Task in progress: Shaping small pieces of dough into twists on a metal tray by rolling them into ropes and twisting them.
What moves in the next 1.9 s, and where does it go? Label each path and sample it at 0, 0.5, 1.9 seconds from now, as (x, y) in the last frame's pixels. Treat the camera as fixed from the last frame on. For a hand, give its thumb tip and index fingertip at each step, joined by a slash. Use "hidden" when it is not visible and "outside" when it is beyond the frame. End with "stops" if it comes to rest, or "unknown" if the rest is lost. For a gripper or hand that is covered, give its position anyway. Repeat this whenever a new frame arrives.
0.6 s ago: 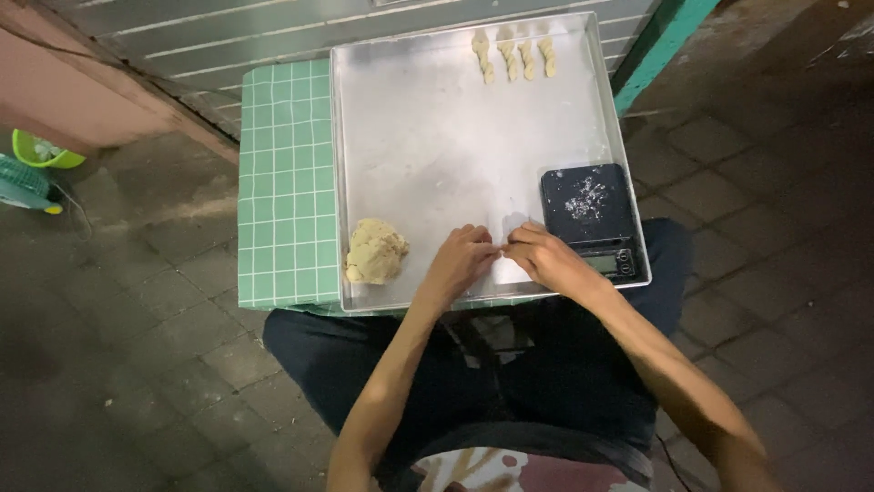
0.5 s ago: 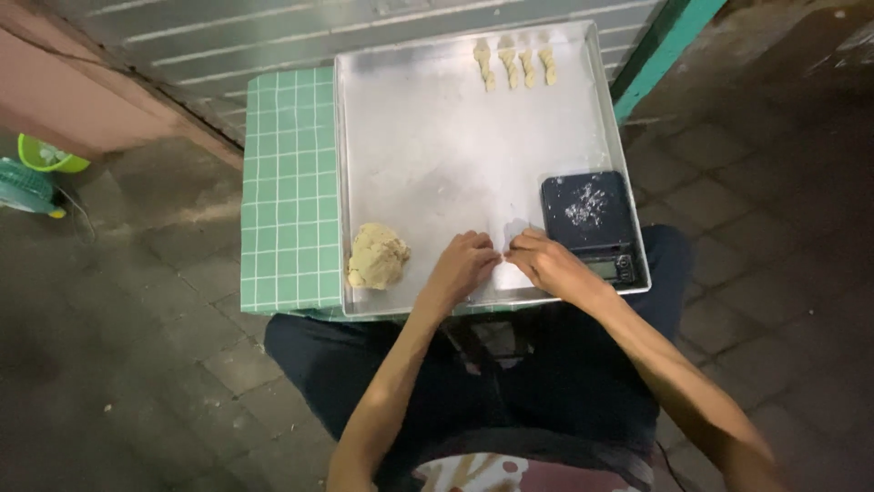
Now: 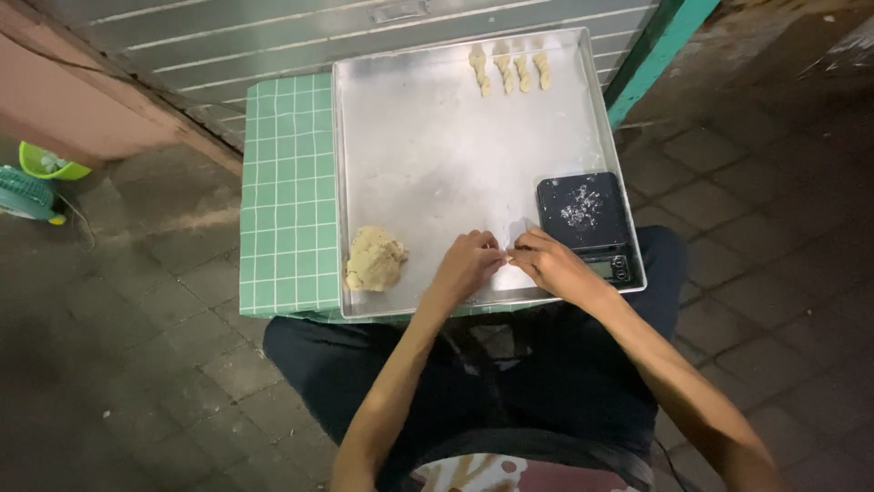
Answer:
left hand: (502, 264)/(502, 261) (507, 267)/(505, 253) (488, 272)/(484, 266)

